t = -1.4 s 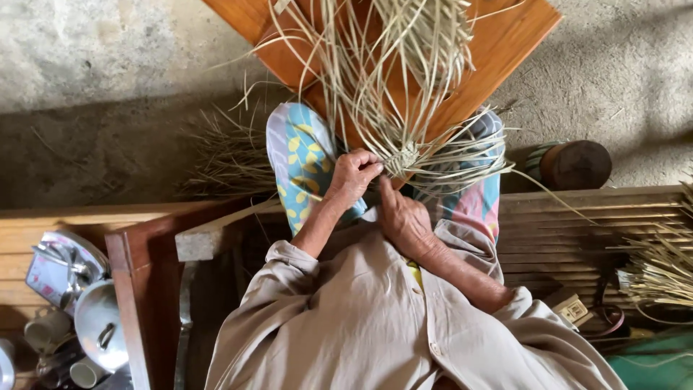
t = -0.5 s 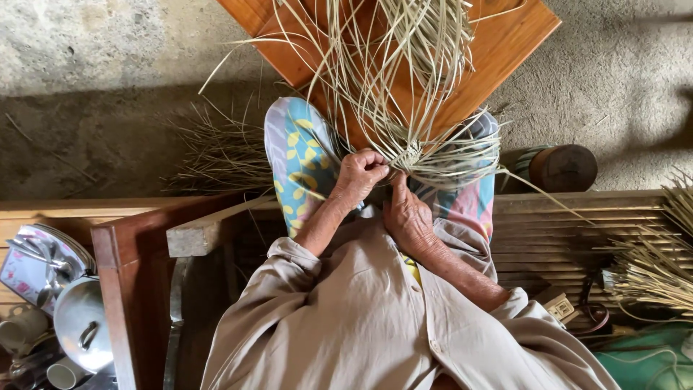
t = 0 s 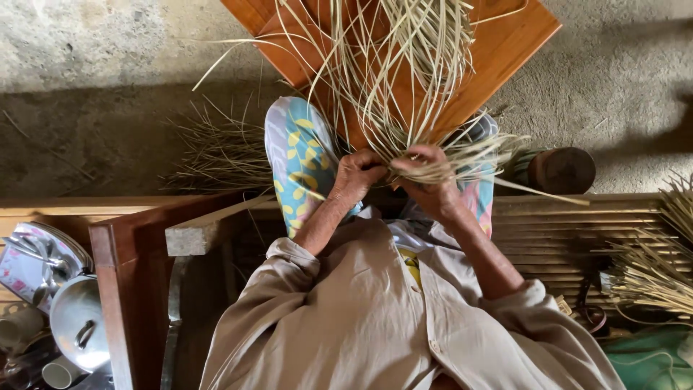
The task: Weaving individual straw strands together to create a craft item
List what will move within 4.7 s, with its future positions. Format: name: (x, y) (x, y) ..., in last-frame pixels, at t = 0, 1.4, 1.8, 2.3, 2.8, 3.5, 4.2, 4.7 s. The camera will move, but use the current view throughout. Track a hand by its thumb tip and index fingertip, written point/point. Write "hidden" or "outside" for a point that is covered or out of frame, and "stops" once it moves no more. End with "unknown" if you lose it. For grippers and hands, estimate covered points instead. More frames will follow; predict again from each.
left hand: (390, 172)/(388, 166) (390, 170)/(391, 164) (391, 161)/(394, 157) (387, 160)/(386, 158) (391, 158)/(391, 153) (390, 159)/(385, 159) (393, 170)/(393, 165) (383, 163)/(385, 160)
right hand: (391, 177)/(399, 154) (384, 155)/(403, 155) (382, 177)/(403, 182) (381, 161)/(397, 161) (398, 172)/(391, 171) (386, 153)/(392, 140) (385, 161)/(399, 156) (394, 172)/(390, 164)

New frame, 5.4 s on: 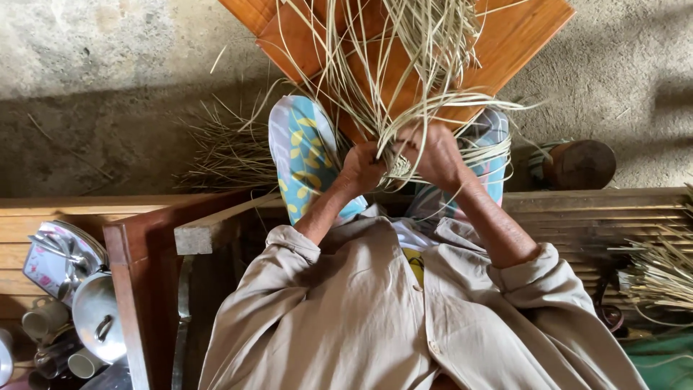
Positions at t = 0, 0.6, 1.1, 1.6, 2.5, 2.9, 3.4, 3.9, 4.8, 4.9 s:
partly woven straw piece: (398, 166) (398, 168) (397, 165) (397, 155) (402, 143) (404, 147) (401, 153) stops
left hand: (389, 162)/(387, 163) (398, 166)/(389, 166) (389, 165)/(397, 159) (388, 145)/(386, 146) (398, 138)/(388, 132) (399, 142)/(395, 127) (395, 139)/(390, 132) (255, 46)/(257, 49) (407, 148)/(394, 143) (406, 146)/(395, 146)
right hand: (395, 145)/(399, 141) (408, 151)/(404, 151) (400, 154)/(403, 152) (384, 202)/(394, 142) (540, 193)/(516, 214) (406, 187)/(416, 164) (408, 182)/(418, 183) (412, 180)/(418, 191) (414, 156)/(410, 145) (409, 150)/(402, 141)

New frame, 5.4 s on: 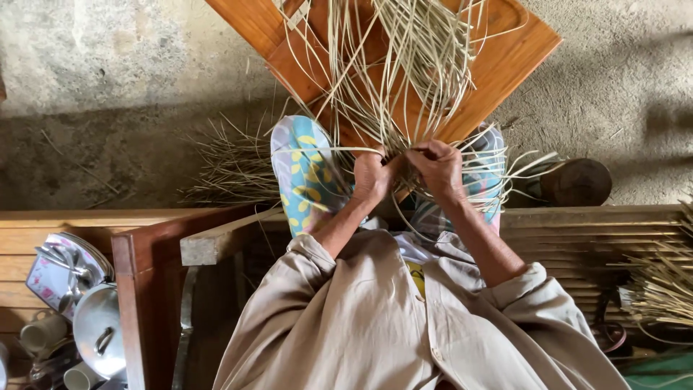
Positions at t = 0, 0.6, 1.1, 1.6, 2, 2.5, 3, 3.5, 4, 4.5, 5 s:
left hand: (403, 161)/(394, 159) (397, 153)/(389, 153) (390, 173)/(368, 171) (386, 178)/(384, 175) (394, 176)/(393, 176) (393, 184)/(393, 176) (393, 183)/(392, 176) (392, 183)/(389, 176) (390, 181)/(390, 177) stops
right hand: (404, 152)/(411, 147) (397, 178)/(409, 172) (397, 182)/(408, 182) (400, 181)/(408, 181) (390, 225)/(388, 190) (391, 221)/(403, 181) (392, 222)/(405, 194) (428, 204)/(425, 202) (429, 185)/(426, 153) (393, 177)/(393, 179) (386, 174)/(394, 177)

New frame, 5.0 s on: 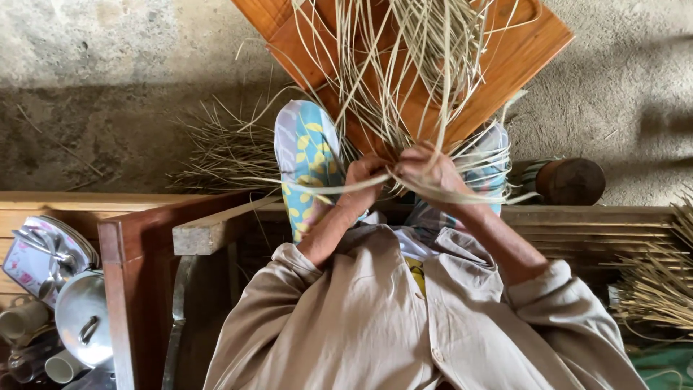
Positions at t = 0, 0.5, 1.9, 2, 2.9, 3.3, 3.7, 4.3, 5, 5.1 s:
right hand: (392, 167)/(400, 171) (390, 165)/(395, 168) (406, 166)/(406, 164) (407, 171)/(411, 170) (410, 172)/(414, 170) (403, 170)/(403, 154) (407, 176)/(404, 174) (418, 171)/(414, 177) (405, 162)/(408, 161) (403, 162)/(404, 160)

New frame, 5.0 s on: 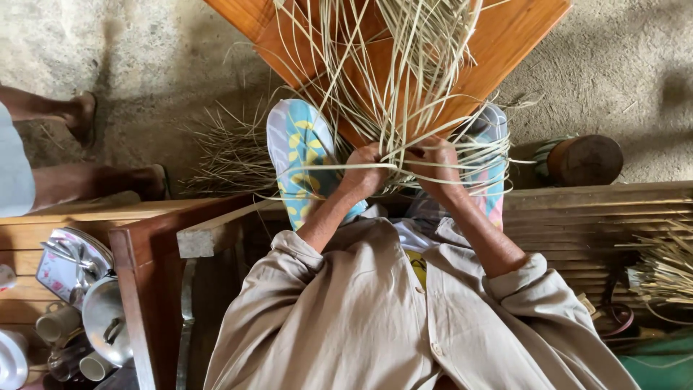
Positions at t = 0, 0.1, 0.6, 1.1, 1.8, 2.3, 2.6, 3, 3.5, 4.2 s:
partly woven straw piece: (395, 173) (395, 173) (399, 166) (399, 156) (402, 161) (397, 164) (401, 163) stops
left hand: (394, 166)/(395, 163) (391, 163)/(395, 160) (404, 156)/(391, 154) (395, 148)/(375, 159) (394, 145)/(392, 144) (301, 44)/(283, 50) (370, 159)/(362, 167) (388, 163)/(376, 168) (384, 162)/(372, 169) (382, 162)/(371, 163)
right hand: (401, 152)/(404, 151) (399, 153)/(400, 150) (380, 181)/(395, 153) (602, 121)/(579, 125) (402, 187)/(414, 187) (400, 186)/(414, 189) (401, 188)/(415, 190) (405, 176)/(414, 166) (526, 145)/(532, 149) (472, 89)/(464, 91)

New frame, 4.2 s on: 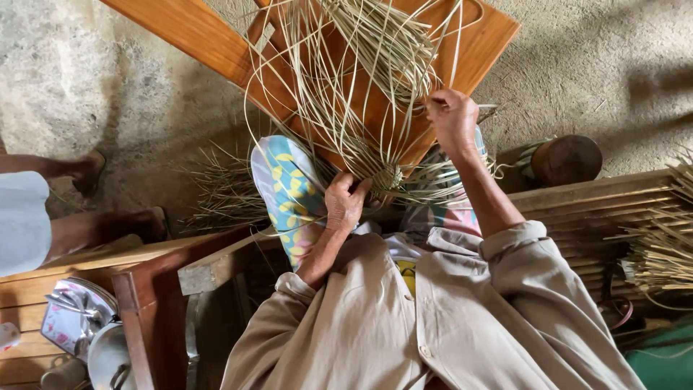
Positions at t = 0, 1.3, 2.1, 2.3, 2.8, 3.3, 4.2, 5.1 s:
single straw strand: (455, 60) (402, 179) (362, 162) (389, 147) (404, 176) (390, 143) (409, 173) (365, 138)
left hand: (367, 181)/(358, 183) (402, 181)/(393, 185) (224, 158)/(211, 169) (287, 167)/(287, 172) (389, 168)/(382, 175) (284, 155)/(279, 154) (352, 160)/(360, 166) (230, 152)/(202, 132)
right hand: (440, 107)/(433, 110) (405, 190)/(401, 189) (500, 165)/(498, 163) (523, 161)/(535, 145) (426, 190)/(420, 190) (463, 183)/(458, 185) (511, 191)/(493, 193) (532, 175)/(537, 186)

